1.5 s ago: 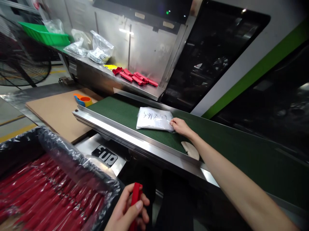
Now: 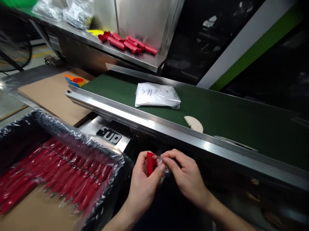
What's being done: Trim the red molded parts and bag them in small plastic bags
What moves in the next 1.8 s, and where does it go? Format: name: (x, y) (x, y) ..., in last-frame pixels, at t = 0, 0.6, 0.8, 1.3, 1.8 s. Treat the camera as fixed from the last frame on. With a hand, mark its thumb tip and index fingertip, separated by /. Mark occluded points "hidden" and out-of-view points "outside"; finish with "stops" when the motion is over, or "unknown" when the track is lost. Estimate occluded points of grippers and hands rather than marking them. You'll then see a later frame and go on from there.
red molded plastic part: (150, 164) (157, 165) (168, 169) (186, 174) (174, 176)
small clear plastic bag: (162, 166) (172, 165) (171, 167) (169, 171) (168, 160)
left hand: (165, 162)/(156, 160) (162, 165)/(158, 155) (162, 173)/(164, 154) (162, 161)/(162, 162) (163, 162)/(163, 162)
right hand: (164, 160)/(160, 162) (179, 157)/(175, 155) (173, 175)/(169, 170) (207, 199)/(202, 193) (195, 201)/(185, 193)

